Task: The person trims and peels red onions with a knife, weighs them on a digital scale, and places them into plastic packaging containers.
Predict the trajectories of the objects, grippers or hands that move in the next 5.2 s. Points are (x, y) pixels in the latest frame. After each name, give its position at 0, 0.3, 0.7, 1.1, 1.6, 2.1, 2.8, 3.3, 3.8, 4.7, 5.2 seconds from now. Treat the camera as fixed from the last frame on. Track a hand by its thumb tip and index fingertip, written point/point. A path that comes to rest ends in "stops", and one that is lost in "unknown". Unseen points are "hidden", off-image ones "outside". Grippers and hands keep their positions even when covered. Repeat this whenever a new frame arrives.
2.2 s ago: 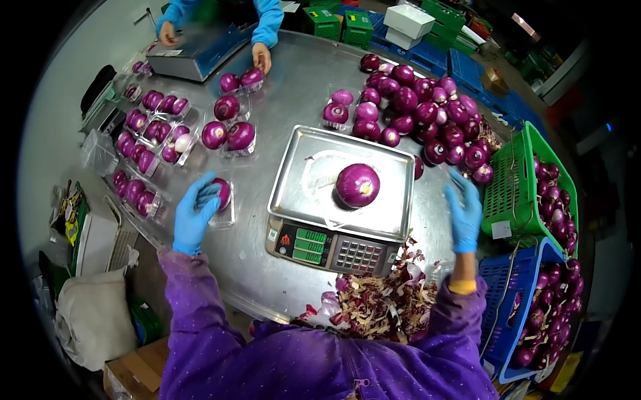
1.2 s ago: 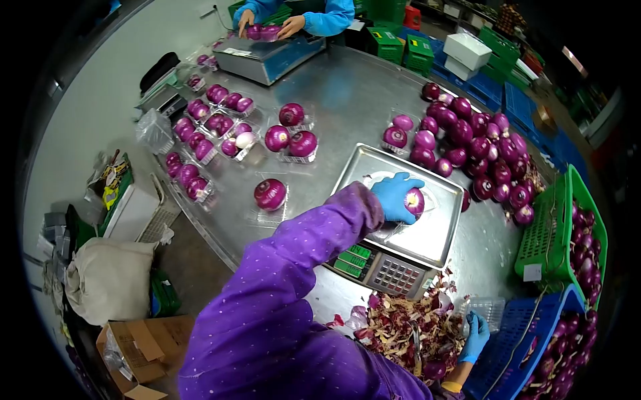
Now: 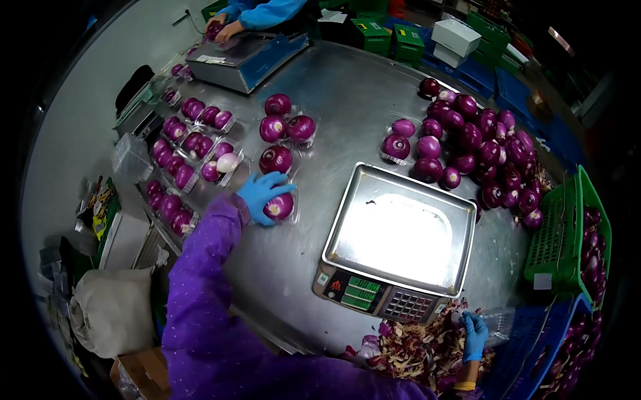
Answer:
large red onion with pale root: (278, 205) (294, 150) (296, 135) stops
clear plastic tray: (277, 216) (294, 162) (304, 146) (295, 150) stops
clear plastic tray: hidden hidden (491, 324) (488, 329) (405, 256) (395, 227) (388, 238) stops
peeled red onion: hidden hidden hidden hidden hidden (520, 198) (527, 190) (513, 266) (430, 237) (419, 257) (407, 244)
large peeled red onion: hidden hidden hidden hidden (509, 160) (509, 160) (502, 154) (511, 162) (387, 215) (455, 238) (453, 234)
left hand: (271, 222)/(293, 186) (289, 167)/(305, 127) (313, 169)/(323, 132) (362, 203)/(368, 158) (447, 259)/(439, 241) (413, 235)/(413, 211) (485, 170)/(513, 159) (503, 169)/(518, 155) (378, 242)/(367, 166) (456, 253)/(459, 198) (409, 265)/(425, 220)
right hand: (467, 317)/(466, 314) (476, 317)/(476, 314) (475, 342)/(488, 336) (476, 345)/(480, 346) (433, 300)/(428, 296) (485, 218)/(494, 200) (511, 194)/(531, 184) (499, 284)/(510, 254) (414, 256)/(425, 212) (474, 284)/(499, 245) (441, 234)/(463, 201)

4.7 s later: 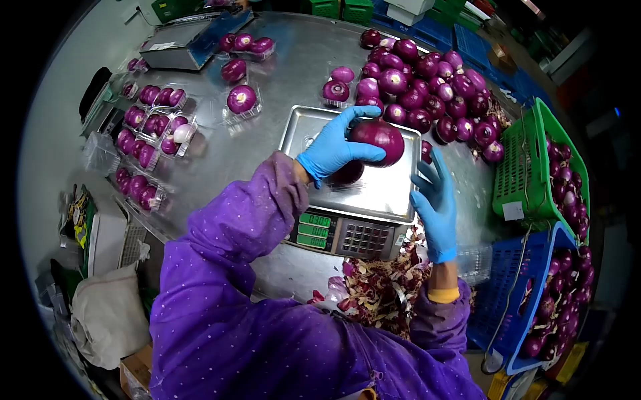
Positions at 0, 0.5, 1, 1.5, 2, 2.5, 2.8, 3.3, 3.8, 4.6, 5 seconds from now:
clear plastic tray: (339, 181) (339, 181) (338, 179) (226, 194) (213, 207) (224, 161) stops
peeled red onion: (346, 169) (341, 166) (329, 164) (214, 179) (200, 203) (211, 159) stops
large peeled red onion: (377, 143) (382, 148) (365, 162) (245, 181) (225, 210) (234, 156) stops
clear plastic tray: hidden hidden hidden hidden (484, 250) (473, 261) (479, 262) (361, 177) (334, 166) stops
peeled red onion: (426, 152) (426, 152) (426, 152) (426, 152) (426, 152) (426, 152) (426, 152) (426, 152) (433, 156) (328, 164) (336, 174)
dark red onion: hidden hidden (447, 130) (447, 130) (447, 130) (447, 130) (447, 130) (447, 130) (447, 130) (448, 132) (427, 134)
left hand: (382, 158)/(379, 109) (349, 188)/(356, 142) (325, 184)/(307, 138) (217, 183)/(205, 164) (198, 197)/(189, 189) (268, 122)/(256, 101) (368, 182)/(365, 147) (340, 172)/(340, 142) (421, 141)/(419, 110) (334, 191)/(342, 144) (334, 197)/(358, 164)
right hand: (411, 192)/(436, 154) (369, 148)/(389, 117) (364, 156)/(386, 131) (234, 200)/(259, 153) (308, 214)/(300, 198) (444, 275)/(446, 278) (456, 273)/(461, 283) (404, 184)/(409, 162) (423, 158)/(442, 145) (442, 137)/(453, 116) (427, 146)/(435, 111)

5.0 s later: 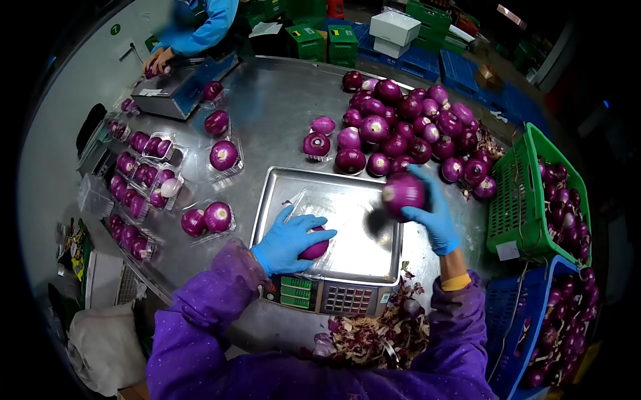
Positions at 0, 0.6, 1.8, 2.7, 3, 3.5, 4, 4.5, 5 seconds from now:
clear plastic tray: (312, 218) (312, 218) (310, 235) (206, 286) (201, 241) (196, 217) stops
peeled red onion: (311, 242) (300, 241) (299, 252) (210, 295) (207, 244) (204, 218) stops
dark red onion: (405, 195) (323, 215) (311, 217) (193, 278) (190, 230) (186, 208) stops
clear plastic tray: hidden hidden (460, 318) (460, 318) (460, 318) (462, 308) (461, 312) (460, 315) (339, 235)
left hand: (311, 265)/(333, 231) (287, 253)/(310, 236) (297, 233)/(293, 212) (224, 294)/(186, 269) (215, 235)/(182, 218) (209, 213)/(182, 197) (228, 221)/(204, 195) (238, 244)/(216, 213) (264, 247)/(251, 214)
right hand: (403, 212)/(413, 168) (326, 233)/(312, 190) (308, 234)/(337, 217) (341, 282)/(345, 264) (412, 331)/(420, 321) (432, 314)/(437, 313) (433, 327)/(435, 325) (445, 325)/(450, 321) (304, 268)/(315, 249)

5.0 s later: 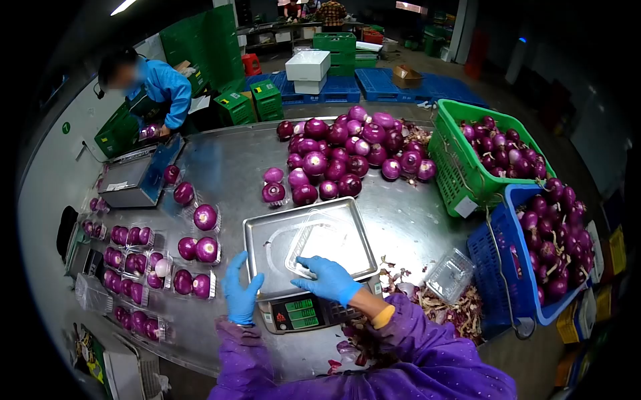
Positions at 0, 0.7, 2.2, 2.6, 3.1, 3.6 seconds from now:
clear plastic tray: (316, 250) (312, 254) (312, 254) (312, 254) (309, 260) (218, 342)
dark red onion: (304, 195) (307, 196) (302, 262) (302, 262) (301, 266) (223, 349)
dark red onion: (350, 185) (350, 184) (314, 233) (314, 233) (302, 236) (202, 328)
left hand: (261, 277)/(243, 255) (298, 197)/(320, 184) (282, 272)/(262, 237) (256, 262)/(246, 244) (284, 251)/(285, 244) (213, 349)/(198, 347)
right hand: (298, 280)/(300, 265) (341, 185)/(357, 179) (346, 224)/(342, 203) (356, 253)/(350, 247) (322, 259)/(317, 241) (225, 334)/(213, 319)

